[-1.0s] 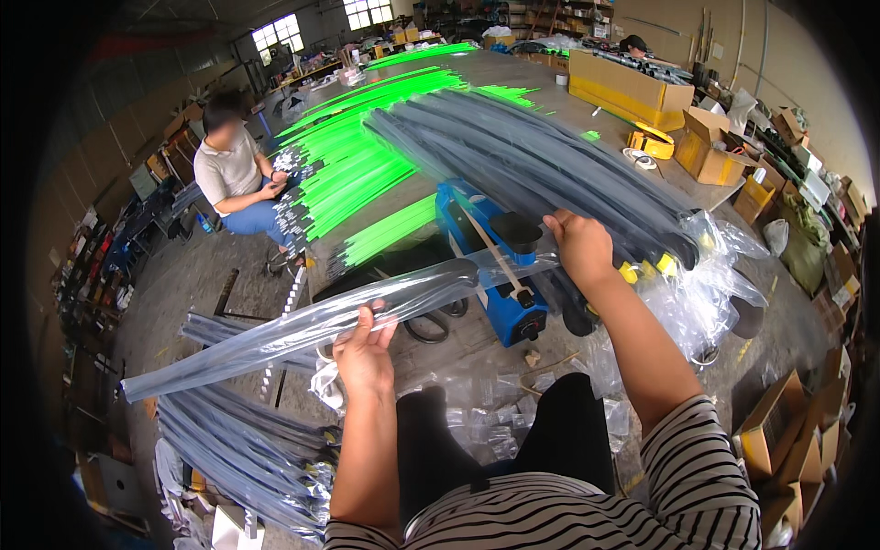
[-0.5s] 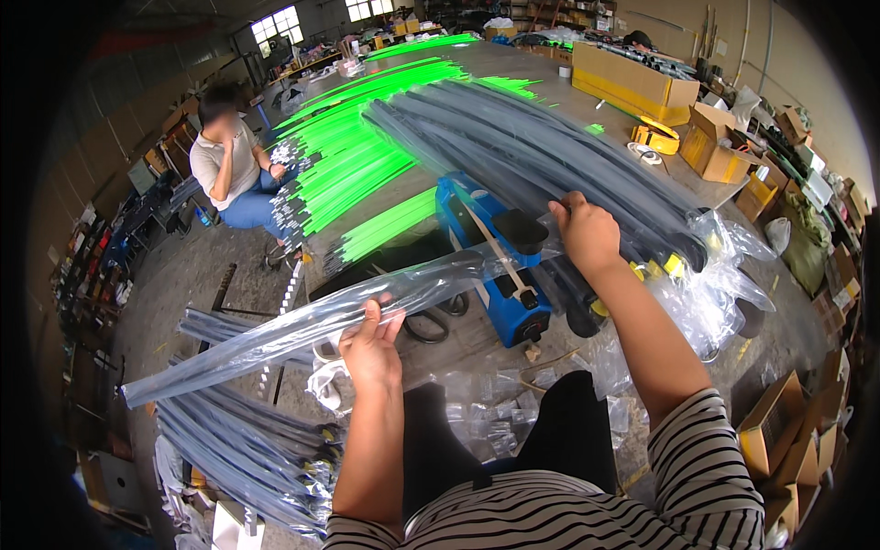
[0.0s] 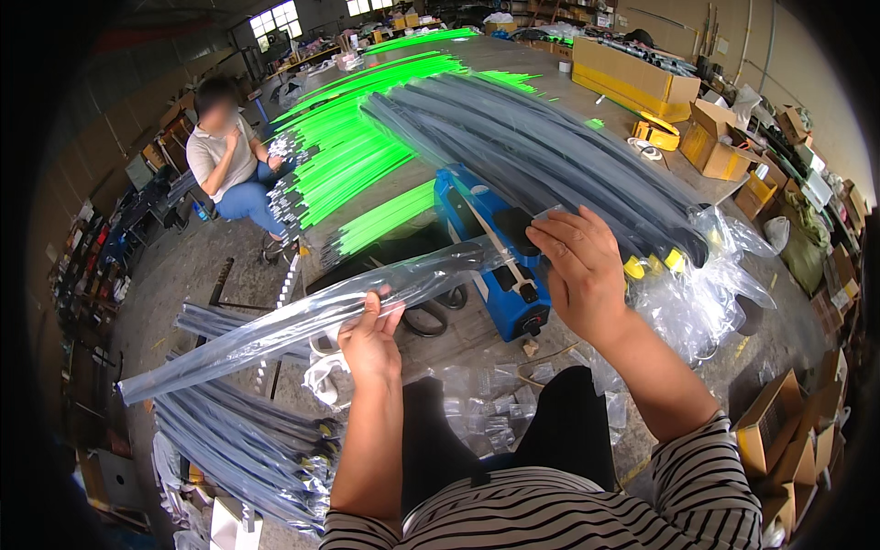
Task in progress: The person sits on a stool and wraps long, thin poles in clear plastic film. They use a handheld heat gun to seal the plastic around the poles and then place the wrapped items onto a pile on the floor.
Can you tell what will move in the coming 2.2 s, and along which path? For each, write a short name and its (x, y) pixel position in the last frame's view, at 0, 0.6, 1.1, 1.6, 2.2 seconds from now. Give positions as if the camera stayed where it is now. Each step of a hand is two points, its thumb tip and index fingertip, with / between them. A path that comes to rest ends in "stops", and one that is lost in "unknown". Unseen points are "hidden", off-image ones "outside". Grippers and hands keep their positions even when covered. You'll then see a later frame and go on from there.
long dark pole in clear plastic sleeve: (334, 307) (342, 302) (340, 305) (326, 335) (419, 141)
blue heat sealer with black-handled lever: (492, 250) (490, 250) (489, 252) (505, 263) (505, 263)
left hand: (369, 294)/(374, 290) (373, 298)/(371, 295) (374, 300)/(372, 296) (332, 339)/(332, 329) (377, 403)/(393, 392)
right hand: (561, 259)/(540, 231) (551, 283)/(539, 271) (549, 281)/(539, 271) (604, 304)/(598, 273) (661, 254)/(641, 197)

